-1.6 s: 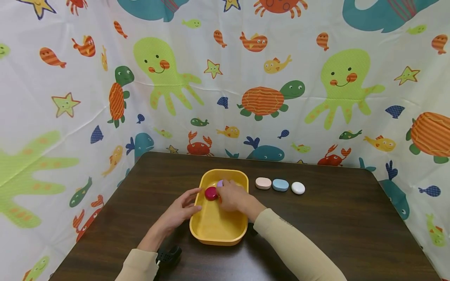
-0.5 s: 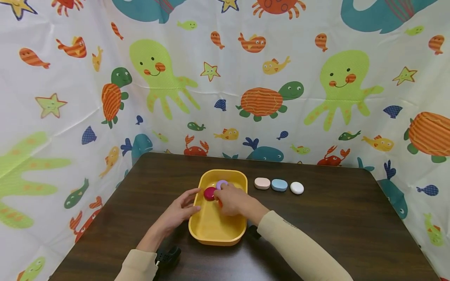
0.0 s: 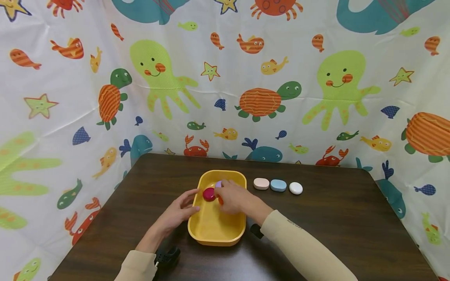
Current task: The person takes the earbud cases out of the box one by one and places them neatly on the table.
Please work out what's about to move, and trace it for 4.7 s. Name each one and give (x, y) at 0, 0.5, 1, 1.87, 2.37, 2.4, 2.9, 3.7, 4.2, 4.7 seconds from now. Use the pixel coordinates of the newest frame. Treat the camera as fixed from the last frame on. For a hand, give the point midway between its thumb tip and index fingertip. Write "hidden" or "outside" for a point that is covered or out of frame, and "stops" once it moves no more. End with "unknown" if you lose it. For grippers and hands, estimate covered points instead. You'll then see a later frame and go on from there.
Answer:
orange earbud case: (221, 201) (225, 197) (230, 198) (248, 193) (255, 192) (255, 192) (259, 193) (255, 196) stops
right hand: (205, 202) (208, 199) (214, 199) (231, 193) (238, 193) (239, 193) (242, 194) (240, 196) stops

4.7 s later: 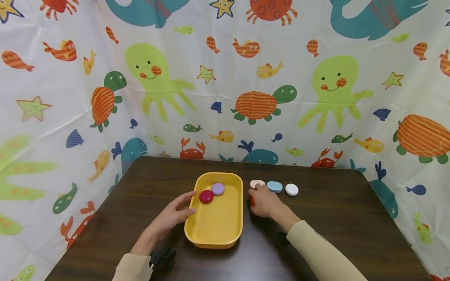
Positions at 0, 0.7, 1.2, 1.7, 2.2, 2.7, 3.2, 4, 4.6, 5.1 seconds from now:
right hand: (236, 200) (236, 195) (231, 191) (223, 191) (215, 189) (208, 187) (204, 191) (201, 197) stops

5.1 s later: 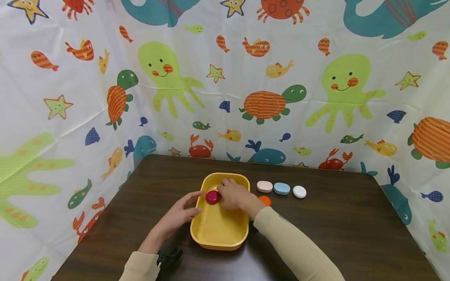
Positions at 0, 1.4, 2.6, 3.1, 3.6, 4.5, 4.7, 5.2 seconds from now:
lavender earbud case: hidden (222, 199) (229, 198) (234, 197) (241, 199) (256, 197) (260, 197) (269, 197)
right hand: (207, 196) (208, 200) (213, 199) (218, 199) (225, 201) (240, 197) (243, 197) (252, 196)

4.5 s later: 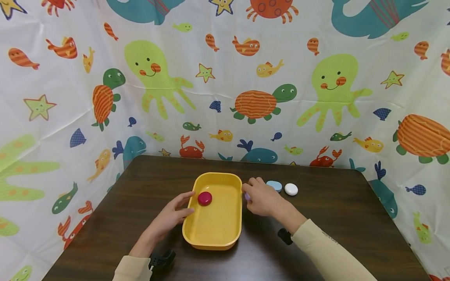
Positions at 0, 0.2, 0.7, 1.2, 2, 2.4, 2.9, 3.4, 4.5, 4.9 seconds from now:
lavender earbud case: (247, 197) (252, 197) (261, 197) (268, 199) (270, 202) (271, 202) hidden hidden (276, 203) (276, 203)
right hand: (232, 197) (235, 197) (244, 196) (252, 199) (254, 202) (254, 200) (251, 196) (239, 196) (217, 196) (209, 197)

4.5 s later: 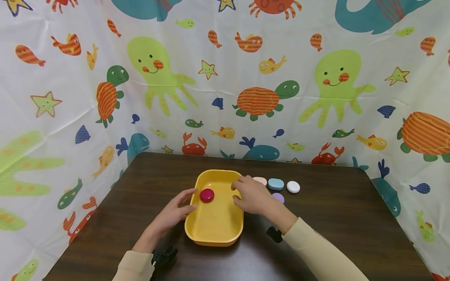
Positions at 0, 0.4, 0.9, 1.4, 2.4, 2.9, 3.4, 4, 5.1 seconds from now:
magenta earbud case: (207, 195) (207, 195) (207, 195) (207, 195) (205, 198) (205, 199) (207, 204) (212, 209) (217, 204)
right hand: (219, 193) (211, 194) (204, 194) (199, 193) (192, 202) (192, 203) (192, 207) (198, 212) (201, 206)

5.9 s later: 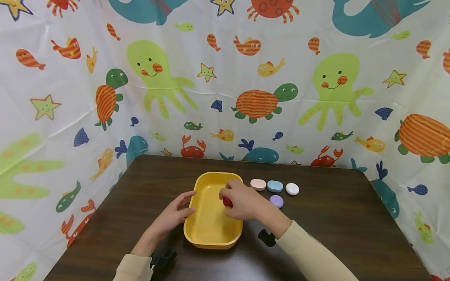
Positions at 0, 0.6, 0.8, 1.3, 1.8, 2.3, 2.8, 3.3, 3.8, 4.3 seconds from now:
magenta earbud case: (227, 201) (242, 199) (245, 198) (257, 198) (267, 196) (278, 196) (286, 196) (289, 200) (289, 201) hidden
right hand: (210, 204) (224, 201) (227, 200) (240, 200) (249, 198) (260, 197) (268, 199) (272, 202) (272, 203) unknown

